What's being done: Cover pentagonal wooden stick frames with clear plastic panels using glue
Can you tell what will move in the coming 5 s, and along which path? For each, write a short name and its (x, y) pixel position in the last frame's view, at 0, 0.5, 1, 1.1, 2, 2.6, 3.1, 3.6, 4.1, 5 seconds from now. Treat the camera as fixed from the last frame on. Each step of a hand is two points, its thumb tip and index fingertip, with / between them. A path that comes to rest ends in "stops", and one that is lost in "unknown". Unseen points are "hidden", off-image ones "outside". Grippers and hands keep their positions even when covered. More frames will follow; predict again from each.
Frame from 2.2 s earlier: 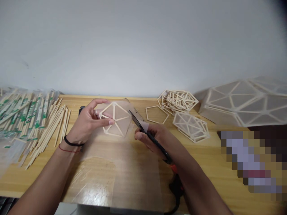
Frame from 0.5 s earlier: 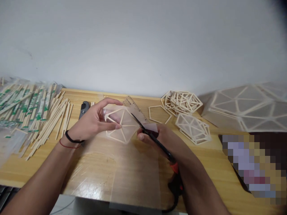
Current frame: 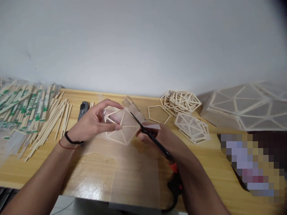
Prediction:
pentagonal stick frame with clear plastic panel: (122, 126) (123, 130) (124, 131) (124, 132) (125, 132) (125, 133) (124, 136) (124, 133) (125, 130) (116, 111)
black scissors: (148, 133) (148, 133) (149, 134) (149, 134) (148, 136) (150, 138) (149, 138) (147, 133) (156, 130) (154, 126)
left hand: (122, 128)/(121, 109) (124, 131)/(124, 114) (123, 133)/(125, 115) (124, 133)/(126, 116) (124, 133)/(127, 115) (122, 135)/(126, 114) (123, 137)/(128, 119) (124, 135)/(127, 118) (125, 132)/(125, 103) (117, 114)/(111, 94)
right hand: (133, 136)/(137, 140) (132, 135)/(142, 142) (131, 135)/(139, 142) (132, 135)/(140, 142) (131, 135)/(143, 145) (142, 135)/(145, 147) (136, 132)/(140, 147) (129, 129)/(138, 140) (135, 123)/(139, 131) (135, 126)/(140, 123)

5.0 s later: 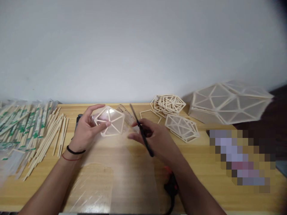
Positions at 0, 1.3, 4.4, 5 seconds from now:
pentagonal stick frame with clear plastic panel: (110, 121) (124, 133) (127, 135) (126, 136)
black scissors: (142, 131) (132, 159) stops
left hand: (110, 123)/(104, 106) (125, 136)/(122, 117) (128, 139)/(121, 114) (127, 140)/(122, 118)

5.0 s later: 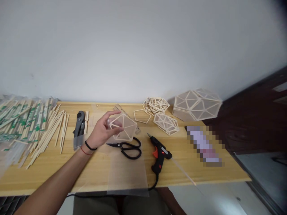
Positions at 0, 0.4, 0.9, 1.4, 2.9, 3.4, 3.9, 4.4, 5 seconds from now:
pentagonal stick frame with clear plastic panel: (123, 127) (125, 129) (123, 124) (125, 126) (125, 128) (125, 127) (125, 126) (125, 129) (127, 138)
left hand: (125, 129)/(120, 113) (126, 131)/(122, 114) (123, 127)/(120, 112) (122, 128)/(121, 112) (121, 130)/(121, 114) (123, 129)/(122, 113) (123, 128)/(122, 111) (123, 129)/(121, 113) (130, 140)/(124, 134)

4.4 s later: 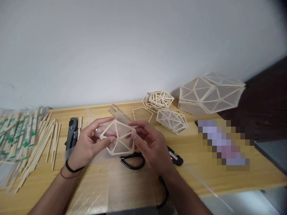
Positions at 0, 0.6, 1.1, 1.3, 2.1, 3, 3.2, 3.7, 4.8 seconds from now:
pentagonal stick frame with clear plastic panel: (118, 138) (121, 149) (106, 134) (98, 125) (88, 118) (112, 132) (116, 144) (99, 128) (102, 128)
black scissors: (128, 159) (128, 159) (128, 159) (120, 156) (132, 135) (135, 124) (131, 133) (149, 122) (133, 141)
left hand: (115, 138)/(113, 118) (125, 152)/(119, 143) (108, 135)/(100, 127) (99, 125)/(92, 119) (89, 116)/(78, 114) (115, 136)/(102, 123) (119, 148)/(116, 134) (103, 130)/(96, 123) (105, 127)/(100, 121)
right hand: (131, 133)/(128, 125) (123, 138)/(121, 135) (129, 133)/(124, 135) (125, 155)/(121, 153) (126, 142)/(127, 127) (119, 129)/(130, 119) (122, 134)/(124, 126) (132, 116)/(133, 116) (116, 136)/(120, 142)

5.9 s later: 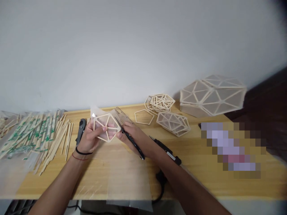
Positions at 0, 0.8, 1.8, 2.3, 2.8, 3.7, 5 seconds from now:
pentagonal stick frame with clear plastic panel: (107, 127) (108, 132) (110, 132) (109, 132) (109, 136) (107, 142) (108, 144)
left hand: (109, 127)/(107, 123) (111, 130)/(110, 126) (112, 131)/(111, 123) (110, 132)/(111, 121) (111, 138)/(115, 128) (108, 145)/(114, 139) (111, 148)/(116, 146)
right hand: (113, 134)/(121, 140) (115, 135)/(118, 138) (115, 132)/(115, 134) (114, 132)/(123, 139) (116, 136)/(127, 142) (116, 148)/(127, 147) (115, 148)/(124, 150)

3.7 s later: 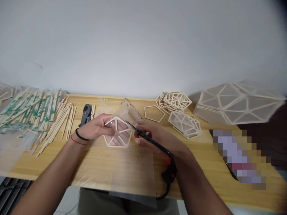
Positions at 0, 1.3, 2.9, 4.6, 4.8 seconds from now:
pentagonal stick frame with clear plastic panel: (117, 132) (118, 135) (120, 122) (121, 128) (121, 129)
black scissors: (147, 138) (145, 139) (144, 130) hidden hidden
left hand: (120, 136)/(126, 130) (122, 140)/(126, 138) (124, 123)/(125, 121) (124, 129)/(128, 126) (124, 130)/(128, 126)
right hand: (129, 140)/(138, 141) (126, 140)/(134, 143) (129, 127)/(141, 134) unknown

